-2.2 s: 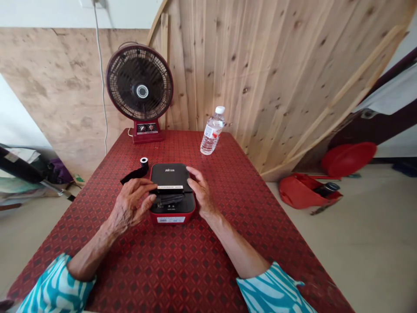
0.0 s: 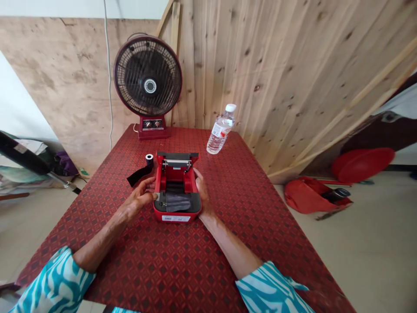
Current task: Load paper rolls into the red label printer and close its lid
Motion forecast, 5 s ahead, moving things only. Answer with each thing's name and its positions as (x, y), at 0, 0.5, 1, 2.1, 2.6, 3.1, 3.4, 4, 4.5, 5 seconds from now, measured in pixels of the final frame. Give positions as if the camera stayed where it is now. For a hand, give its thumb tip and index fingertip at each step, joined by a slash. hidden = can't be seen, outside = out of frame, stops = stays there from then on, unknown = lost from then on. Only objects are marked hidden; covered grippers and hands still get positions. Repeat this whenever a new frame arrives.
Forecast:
black paper roll with white core: (149, 162) (149, 162) (149, 162) (149, 162) (142, 157) (178, 180) (175, 181) (177, 187) stops
black paper roll with white core: (175, 187) (175, 187) (176, 186) (139, 164) stops
left hand: (157, 194)/(158, 179) (174, 181)/(178, 181) (178, 189)/(183, 187) (141, 159)/(142, 154) (143, 158)/(141, 152) (179, 184)/(180, 176) (177, 185)/(177, 182) (171, 198)/(174, 196) (170, 218)/(176, 209) (170, 221)/(176, 209)
right hand: (191, 178)/(187, 169) (196, 178)/(190, 168) (197, 178)/(190, 168) (196, 178)/(191, 169) (196, 177)/(190, 169) (196, 177)/(190, 168) (197, 177)/(190, 168) (197, 177)/(190, 167) (202, 162)/(194, 154) (197, 180)/(190, 181)

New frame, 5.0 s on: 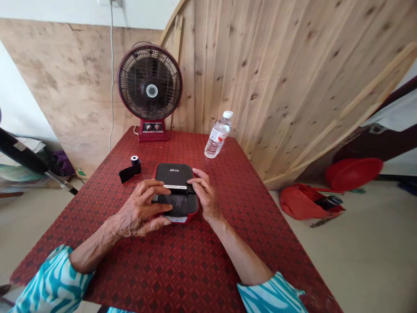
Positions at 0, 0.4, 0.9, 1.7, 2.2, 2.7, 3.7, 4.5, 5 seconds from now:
left hand: (167, 220)/(174, 209) (156, 183)/(153, 176) (159, 185)/(156, 176) (157, 189)/(157, 175) (156, 193)/(158, 174) (155, 194)/(158, 174) (155, 192)/(157, 174) (174, 186)/(179, 184) (176, 188)/(182, 185)
right hand: (195, 181)/(188, 182) (195, 183)/(191, 173) (195, 183)/(193, 171) (196, 183)/(190, 175) stops

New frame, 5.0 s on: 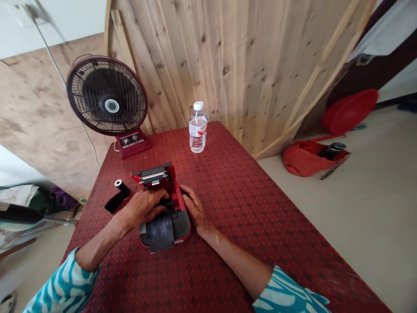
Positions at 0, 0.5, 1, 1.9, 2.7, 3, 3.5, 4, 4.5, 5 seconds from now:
black paper roll with white core: (164, 205) (119, 189) (134, 184) stops
black paper roll with white core: (122, 188) hidden hidden (135, 202) (160, 205) (162, 205) (165, 202) stops
left hand: (166, 207)/(170, 202) (114, 191)/(113, 182) (132, 184)/(134, 176) (127, 207)/(133, 193) (156, 211)/(160, 200) (158, 218)/(161, 213) (162, 238)/(168, 237) (161, 247)/(166, 238) (149, 241)/(147, 220) (146, 232)/(147, 218)
right hand: (184, 195)/(177, 186) (184, 195)/(179, 187) (184, 195)/(179, 187) (183, 193)/(177, 186) (183, 194)/(176, 185) (183, 194)/(177, 185) (183, 195)/(177, 187) (180, 169)/(168, 173) (182, 199)/(177, 190) (184, 200)/(179, 188)

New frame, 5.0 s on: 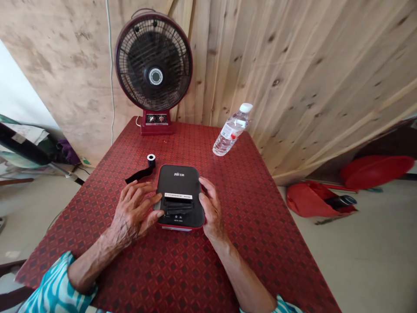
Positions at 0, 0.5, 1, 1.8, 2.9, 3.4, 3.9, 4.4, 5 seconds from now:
red label printer with black lid: (180, 197) (179, 198) (180, 198) (180, 198) (185, 194) (184, 194) (183, 191) stops
black paper roll with white core: (179, 188) (179, 188) (179, 188) (179, 188) (179, 188) (179, 188) (179, 188) (181, 184) (185, 176)
left hand: (159, 209)/(163, 197) (157, 201)/(156, 185) (157, 204)/(160, 182) (156, 204)/(162, 181) (163, 197)/(168, 177) (164, 196)/(168, 178) (164, 196)/(168, 176) (181, 181)/(186, 183) (176, 179)/(185, 160)

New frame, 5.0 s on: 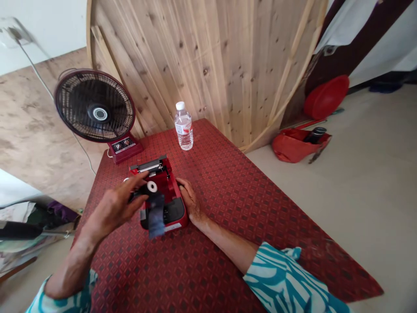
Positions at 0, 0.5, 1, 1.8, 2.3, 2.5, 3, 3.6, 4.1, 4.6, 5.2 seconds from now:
black paper roll with white core: (127, 182) (127, 182) (127, 182) (156, 194) (161, 193) stops
black paper roll with white core: (149, 189) (107, 189) (115, 191) stops
left hand: (144, 194)/(146, 175) (109, 188)/(101, 185) (120, 186)/(121, 177) (155, 199)/(157, 184) (163, 194)/(168, 189) (163, 191)/(167, 188) (159, 211)/(163, 207) (161, 231)/(165, 220) (161, 234)/(165, 222) (162, 237)/(160, 217) (154, 227)/(150, 207)
right hand: (181, 186)/(174, 179) (181, 186)/(175, 180) (181, 186)/(175, 179) (181, 186)/(174, 179) (180, 185)/(173, 179) (181, 186)/(173, 179) (181, 186)/(174, 179) (181, 184)/(175, 177) (168, 161)/(164, 166) (178, 191)/(169, 184) (178, 192)/(170, 183)

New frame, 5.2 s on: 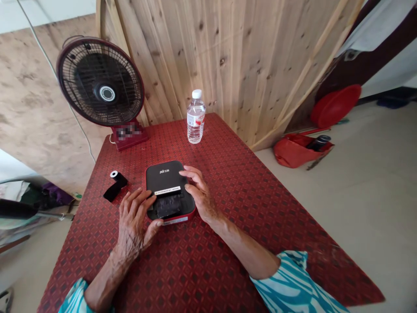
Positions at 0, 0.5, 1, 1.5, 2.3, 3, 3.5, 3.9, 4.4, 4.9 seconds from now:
black paper roll with white core: (168, 187) (168, 187) (168, 187) (168, 187) (168, 185) (137, 168) (137, 172) stops
black paper roll with white core: (117, 178) (117, 178) (117, 178) (117, 178) (117, 178) (117, 178) (117, 178) (119, 179) (160, 188) (167, 186)
left hand: (160, 219)/(156, 198) (148, 201)/(147, 186) (150, 203)/(151, 184) (149, 201)/(148, 180) (167, 190)/(175, 182) (135, 170)/(135, 164) (112, 167)/(110, 162) (122, 180)/(118, 175) (157, 192)/(158, 178) (170, 187)/(171, 185)

